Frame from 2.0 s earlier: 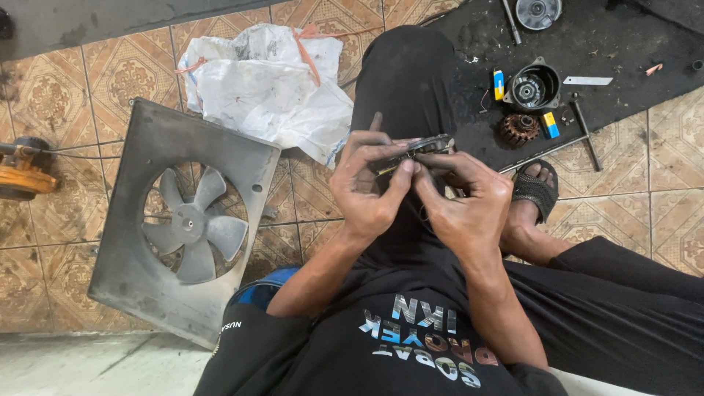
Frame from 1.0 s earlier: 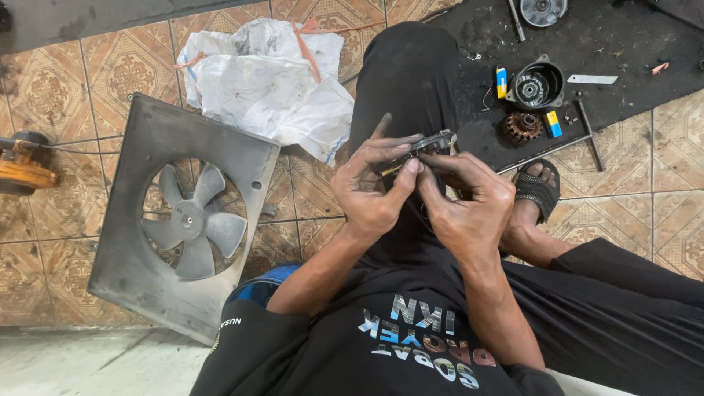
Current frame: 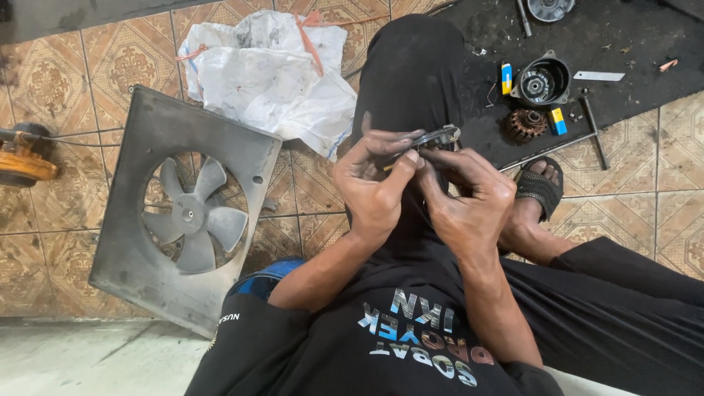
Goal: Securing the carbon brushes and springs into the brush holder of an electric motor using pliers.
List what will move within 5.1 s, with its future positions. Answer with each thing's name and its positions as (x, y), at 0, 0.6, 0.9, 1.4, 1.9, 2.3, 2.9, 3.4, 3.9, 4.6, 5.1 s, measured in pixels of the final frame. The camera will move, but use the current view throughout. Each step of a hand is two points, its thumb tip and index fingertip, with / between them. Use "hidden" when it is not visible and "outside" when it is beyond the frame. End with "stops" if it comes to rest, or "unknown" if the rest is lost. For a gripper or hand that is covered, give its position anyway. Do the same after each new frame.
round black brush holder: (417, 146) (415, 147) (414, 147) (414, 147) (417, 140) (417, 140) (412, 141) (412, 141) (411, 141) (414, 137) (420, 132)
left hand: (418, 151)/(410, 150) (420, 155)/(408, 152) (421, 155)/(407, 150) (419, 150)/(407, 147) (412, 145)/(406, 149) (415, 148)/(405, 149) (411, 144)/(386, 153) (409, 146)/(382, 152) (407, 143)/(377, 156) (408, 142)/(372, 151) (406, 142)/(369, 147)
right hand: (421, 156)/(421, 160) (420, 159)/(417, 162) (419, 158)/(417, 161) (419, 157)/(417, 160) (416, 150)/(417, 156) (417, 152)/(417, 153) (415, 154)/(415, 155) (417, 152)/(417, 154) (414, 152)/(414, 154) (412, 151)/(411, 155) (411, 150)/(409, 152)

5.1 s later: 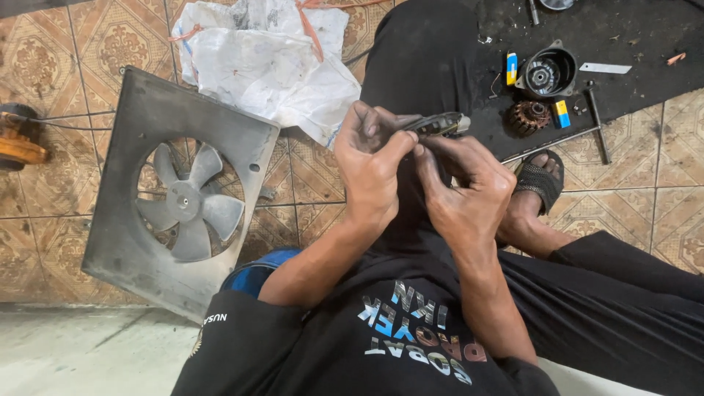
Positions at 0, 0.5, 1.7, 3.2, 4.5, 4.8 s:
round black brush holder: (429, 125) (429, 118) (419, 125) (357, 118) (390, 127) (387, 128)
left hand: (414, 135)/(375, 140) (408, 127)/(377, 122) (430, 133)/(411, 100) (360, 129)/(346, 79) (391, 143)/(399, 92) (405, 132)/(396, 90)
right hand: (420, 143)/(417, 146) (419, 137)/(416, 135) (464, 143)/(462, 135) (425, 69)/(428, 65) (503, 100)/(506, 94) (494, 112)/(503, 103)

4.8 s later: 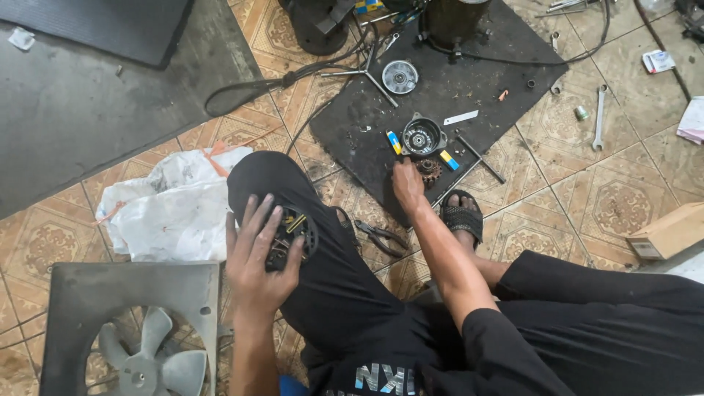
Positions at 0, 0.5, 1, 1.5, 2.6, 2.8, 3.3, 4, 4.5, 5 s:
round black brush holder: (286, 238) (285, 231) (287, 229) (288, 230) (290, 230) (291, 230) (290, 230) (291, 230) (295, 222) (285, 224)
left hand: (303, 235)/(281, 208) (300, 228)/(282, 205) (302, 224)/(287, 201) (304, 224)/(287, 202) (306, 222)/(290, 200) (305, 221)/(289, 199) (303, 222)/(291, 202) (295, 225)/(294, 225) (293, 224)/(288, 225) (279, 224)/(280, 226)
right hand: (396, 179)/(399, 170) (368, 155)/(375, 150) (324, 200)/(320, 195) (319, 204)/(317, 208) (323, 204)/(327, 189) (319, 207)/(321, 190) (318, 210)/(315, 188) (325, 197)/(323, 177) (354, 154)/(351, 140) (371, 228)/(374, 221)

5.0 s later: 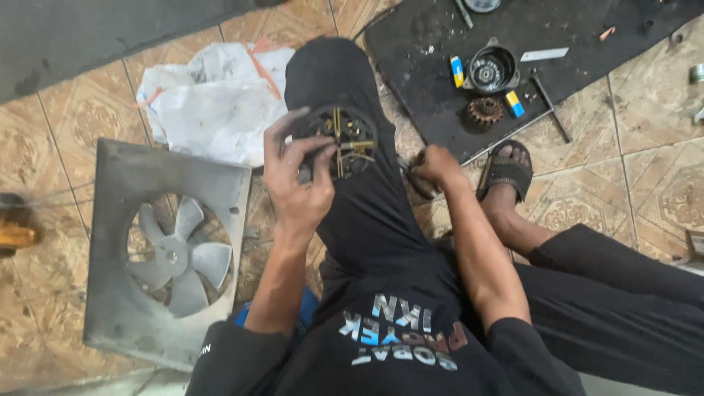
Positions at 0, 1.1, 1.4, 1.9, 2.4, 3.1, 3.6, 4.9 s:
round black brush holder: (339, 143) (339, 153) (357, 155) (349, 150) (345, 149) (352, 152) stops
small dark brush spring: hidden hidden hidden hidden hidden hidden (375, 96) (363, 110)
left hand: (332, 141)/(333, 143) (331, 154)/(335, 158) (336, 151)/(345, 156) (341, 158)/(338, 154) (337, 159)/(331, 156) (344, 154)/(345, 155) (347, 156)/(346, 158) (347, 159)/(348, 160)
right hand: (416, 170)/(420, 164) (397, 106)/(397, 96) (390, 138)/(382, 111) (489, 136)/(490, 129) (451, 111)/(456, 99) (425, 85)/(437, 70) (383, 101)/(390, 87) (366, 115)/(369, 96)

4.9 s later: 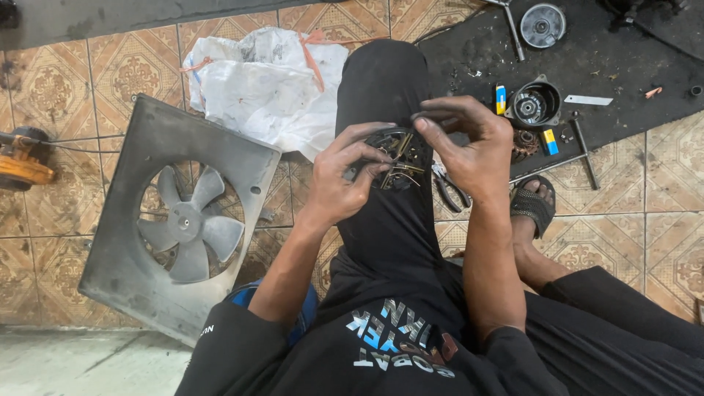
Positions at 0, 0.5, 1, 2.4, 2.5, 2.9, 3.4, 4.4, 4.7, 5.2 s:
left hand: (390, 161)/(391, 163) (390, 160)/(391, 162) (388, 158)/(388, 160) (398, 151)/(393, 129) stops
right hand: (417, 122)/(425, 104) (415, 120)/(423, 102) (414, 133)/(408, 124) (399, 134)/(399, 121) (398, 133)/(401, 118) (398, 134)/(399, 122) (401, 135)/(402, 129) stops

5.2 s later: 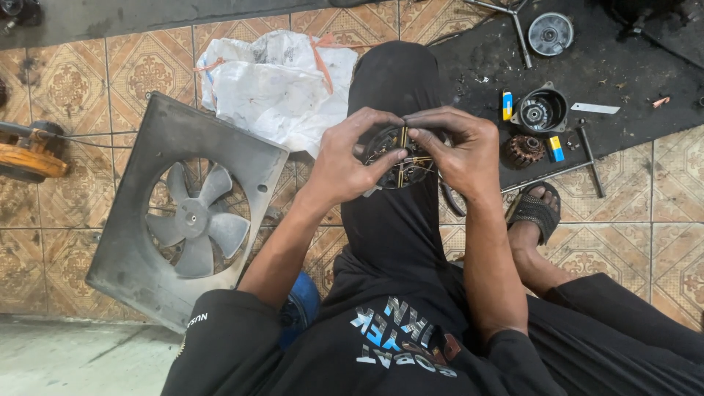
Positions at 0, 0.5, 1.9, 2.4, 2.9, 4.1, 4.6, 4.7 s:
round black brush holder: (401, 156) (402, 158) (382, 159) (376, 161) (396, 163) (317, 190) (329, 201) (330, 198)
dark-handled pliers: (451, 198) (451, 198) (447, 187) (450, 188) (444, 172) hidden hidden hidden
left hand: (401, 155)/(401, 123) (405, 157)/(403, 121) (389, 162)/(385, 130) (382, 159)/(375, 132) (401, 166)/(398, 132) (320, 201)/(303, 153) (334, 207)/(324, 164) (337, 204)/(326, 160)
right hand: (409, 132)/(410, 127) (409, 131)/(408, 127) (444, 193)/(459, 181) (445, 188)/(458, 189) (510, 104)/(507, 101) (324, 183)/(322, 165) (339, 189)/(337, 180) (339, 187)/(338, 178)

